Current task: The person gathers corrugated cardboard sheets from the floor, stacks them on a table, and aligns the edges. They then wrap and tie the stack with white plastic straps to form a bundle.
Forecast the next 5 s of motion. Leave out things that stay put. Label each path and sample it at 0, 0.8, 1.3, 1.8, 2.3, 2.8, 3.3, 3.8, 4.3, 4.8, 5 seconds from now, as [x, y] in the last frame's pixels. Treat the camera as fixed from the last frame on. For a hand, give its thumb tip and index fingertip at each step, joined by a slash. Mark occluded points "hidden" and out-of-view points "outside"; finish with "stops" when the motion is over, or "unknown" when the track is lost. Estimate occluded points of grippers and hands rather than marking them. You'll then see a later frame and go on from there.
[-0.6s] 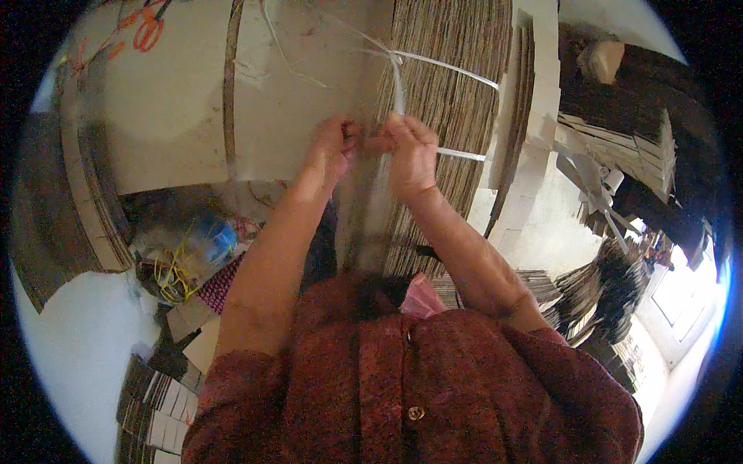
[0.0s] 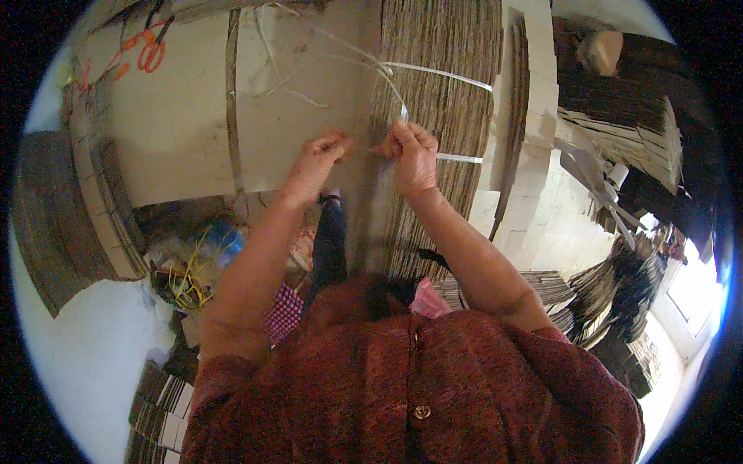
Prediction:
white plastic strap: [403, 123] [400, 131] [427, 120] [368, 142] [368, 145] [370, 147] [374, 140] [364, 152] [368, 145] [385, 157] [415, 144]
left hand: [346, 142]/[349, 144] [346, 112]/[354, 117] [354, 126]/[359, 131] [369, 145]/[373, 149] [342, 125]/[350, 135] [347, 138]/[352, 158] [371, 152]/[373, 145] [373, 155]/[370, 146] [366, 152]/[368, 144] [356, 141]/[355, 139] [389, 114]/[369, 104]
right hand: [398, 120]/[396, 143] [403, 136]/[399, 160] [425, 125]/[421, 139] [371, 134]/[368, 130] [375, 150]/[374, 146] [374, 151]/[374, 147] [371, 152]/[369, 150] [376, 153]/[366, 145] [381, 148]/[377, 143] [411, 157]/[417, 145] [473, 119]/[492, 111]

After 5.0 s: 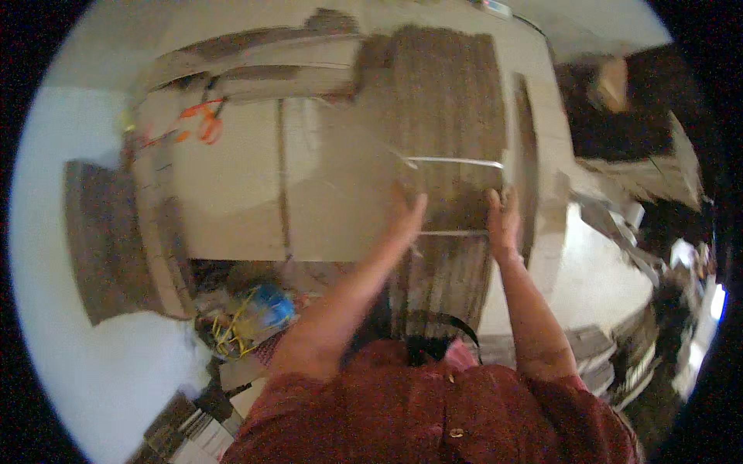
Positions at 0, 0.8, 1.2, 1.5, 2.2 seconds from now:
orange-handled scissors: [212, 122] [212, 122] [220, 125] [227, 142] [429, 206]
left hand: [417, 196]/[401, 188] [238, 163]/[231, 159] [223, 147]/[220, 145] [236, 164]/[235, 160] [401, 194]/[400, 178]
right hand: [487, 195]/[505, 183] [475, 171]/[496, 147] [483, 175]/[501, 151] [482, 176]/[501, 154] [419, 221]/[429, 209]

